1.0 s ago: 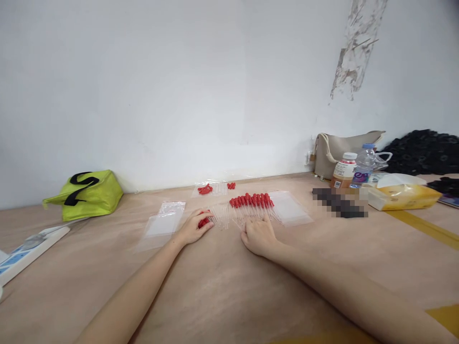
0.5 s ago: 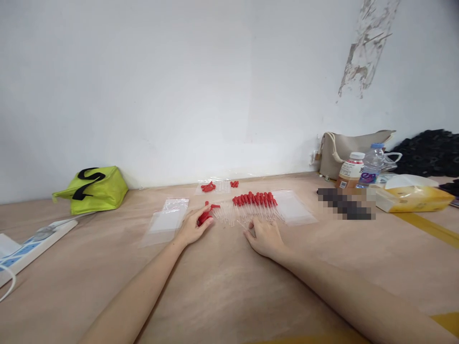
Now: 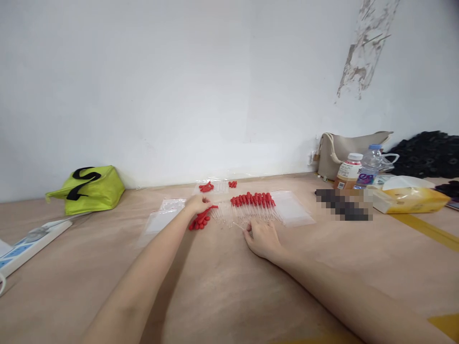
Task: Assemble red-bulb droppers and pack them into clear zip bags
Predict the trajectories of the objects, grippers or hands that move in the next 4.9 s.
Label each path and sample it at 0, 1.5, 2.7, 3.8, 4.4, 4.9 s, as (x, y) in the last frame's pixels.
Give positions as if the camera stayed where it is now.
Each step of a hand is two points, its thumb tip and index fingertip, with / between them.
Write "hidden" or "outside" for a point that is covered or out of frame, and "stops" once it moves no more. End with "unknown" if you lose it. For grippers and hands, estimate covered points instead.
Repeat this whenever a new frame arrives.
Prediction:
red rubber bulb: (214, 207) (220, 241) (221, 244) (241, 208) hidden hidden
clear dropper tube: (242, 227) (234, 242) (232, 245) hidden hidden hidden
red rubber bulb: hidden (205, 205) (205, 205) (205, 205) (204, 204) (196, 190)
right hand: (248, 230)/(250, 231) (242, 244)/(238, 244) (237, 247)/(239, 250) (238, 208)/(243, 213) (233, 210)/(234, 209) (234, 208)/(236, 209)

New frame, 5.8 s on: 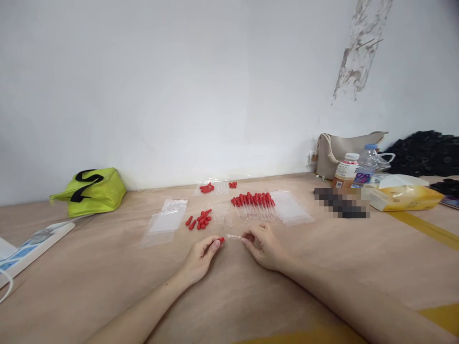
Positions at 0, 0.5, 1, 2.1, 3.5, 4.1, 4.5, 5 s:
red rubber bulb: (220, 241) (221, 243) (223, 250) (222, 252) hidden hidden hidden hidden
clear dropper tube: (236, 237) (233, 242) (234, 247) (232, 252) hidden hidden hidden hidden
clear dropper tube: hidden hidden hidden hidden hidden (234, 214) (249, 221) (251, 222)
left hand: (221, 241)/(225, 247) (222, 245)/(225, 250) (225, 251)/(227, 255) (223, 255)/(228, 251) (219, 250)/(224, 249) (210, 245)/(209, 241) (204, 206)/(196, 210) (200, 207)/(198, 205)
right hand: (245, 240)/(244, 242) (243, 244)/(241, 246) (243, 246)/(240, 248) (240, 255)/(242, 256) (231, 213)/(235, 214) (238, 214)/(239, 220) (256, 224)/(257, 226) (256, 226)/(257, 227)

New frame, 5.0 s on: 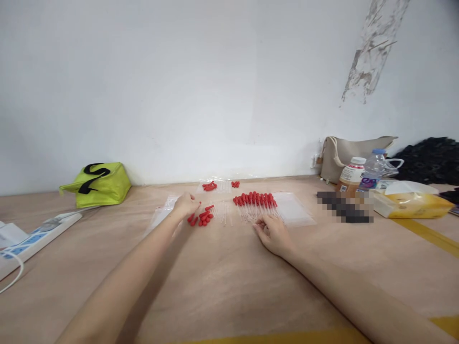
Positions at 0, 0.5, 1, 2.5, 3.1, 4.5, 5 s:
red rubber bulb: hidden (219, 236) (223, 240) (225, 247) (251, 200) hidden hidden
clear dropper tube: (252, 222) (247, 227) (236, 241) (235, 247) (258, 205) hidden hidden
red rubber bulb: (209, 207) (209, 207) (209, 207) (209, 207) (209, 207) hidden (221, 236)
left hand: (202, 204)/(200, 202) (223, 240)/(223, 238) (226, 243)/(226, 245) (225, 248)/(228, 248) (222, 246)/(228, 247) unknown
right hand: (257, 226)/(258, 226) (253, 232)/(250, 232) (244, 244)/(241, 245) (240, 247)/(243, 249) (257, 202)/(257, 210) (232, 213)/(233, 215) (251, 230)/(245, 227)

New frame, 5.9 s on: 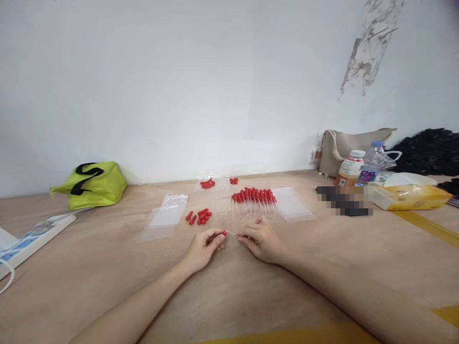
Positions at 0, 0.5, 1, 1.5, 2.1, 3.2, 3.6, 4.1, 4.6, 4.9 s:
red rubber bulb: (222, 233) (223, 243) (223, 247) hidden hidden hidden hidden hidden hidden hidden
clear dropper tube: (232, 233) (234, 241) (233, 244) hidden hidden hidden hidden hidden hidden hidden
red rubber bulb: hidden hidden hidden hidden hidden (198, 208) (219, 227) (223, 237) (223, 241) (226, 246)
clear dropper tube: hidden hidden hidden hidden hidden hidden (248, 207) (239, 235) (236, 240) (237, 244)
left hand: (225, 236)/(227, 238) (227, 244)/(229, 248) (227, 249)/(229, 250) (222, 248)/(226, 244) (222, 248)/(227, 245) (202, 209)/(202, 211) (215, 228)/(217, 228) (225, 241)/(227, 243) (225, 242)/(228, 244) (228, 247)/(232, 252)
right hand: (242, 238)/(237, 239) (242, 239)/(238, 242) (238, 242)/(240, 250) unknown

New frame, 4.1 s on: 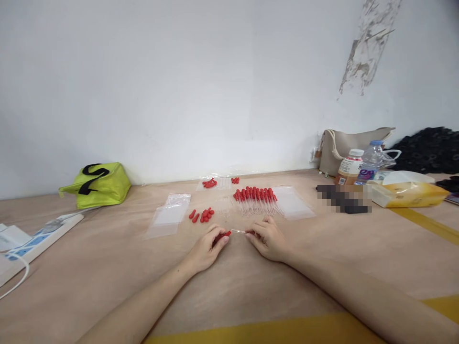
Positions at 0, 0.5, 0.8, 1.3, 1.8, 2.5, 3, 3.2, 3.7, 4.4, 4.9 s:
red rubber bulb: (225, 233) (226, 237) (228, 242) (226, 245) (238, 217) (263, 192) hidden hidden hidden hidden hidden
clear dropper tube: (241, 231) (238, 236) (239, 240) (236, 243) (249, 225) hidden hidden hidden hidden hidden hidden
red rubber bulb: hidden hidden hidden hidden hidden hidden (196, 217) (199, 211) (228, 229) (229, 236) (232, 243)
clear dropper tube: hidden hidden hidden hidden hidden hidden hidden hidden (249, 205) (242, 235) (242, 241)
left hand: (227, 237)/(229, 239) (228, 238)/(231, 241) (231, 242)/(234, 248) (230, 246)/(232, 250) (221, 239)/(222, 224) (223, 240)/(226, 238) (207, 216)/(203, 220) (208, 210)/(202, 214) (224, 225)/(223, 228) (233, 239)/(234, 240) (235, 243)/(237, 249)
right hand: (250, 235)/(246, 235) (247, 238)/(242, 239) (248, 238)/(243, 240) (243, 241)/(245, 248) (256, 226)/(255, 230) (261, 196)/(264, 198) (233, 201)/(235, 202) (234, 201)/(235, 202) (248, 203)/(248, 205) (253, 238)/(247, 239) (252, 238)/(244, 239)

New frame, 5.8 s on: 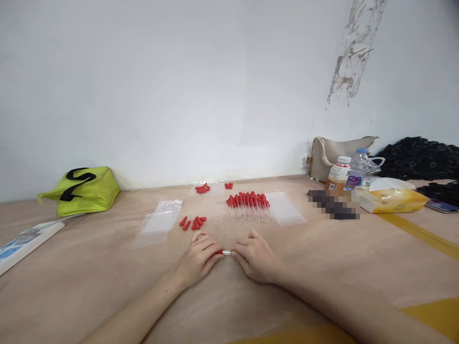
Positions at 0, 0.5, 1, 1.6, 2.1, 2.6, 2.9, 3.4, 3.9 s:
red rubber bulb: (219, 252) (261, 200) (258, 199) hidden hidden hidden hidden hidden hidden
clear dropper tube: (228, 252) (265, 208) hidden hidden hidden hidden hidden hidden hidden
red rubber bulb: (186, 225) (186, 225) (186, 225) (186, 224) (184, 223) (179, 222) (202, 229) (215, 240) (219, 244)
clear dropper tube: hidden hidden hidden hidden hidden hidden (224, 196) (234, 237) (231, 245)
left hand: (222, 253)/(224, 256) (216, 249)/(222, 244) (216, 249)/(222, 245) (189, 225)/(189, 225) (190, 225)/(188, 228) (187, 221)/(185, 221) (202, 233)/(206, 226) (218, 243)/(217, 241) (222, 246)/(226, 246)
right hand: (235, 253)/(238, 259) (262, 206)/(263, 214) (257, 202)/(259, 207) (223, 210)/(225, 208) (217, 210)/(219, 207) (214, 207)/(218, 205) (228, 204)/(225, 204) (242, 240)/(241, 242) (239, 246)/(237, 246)

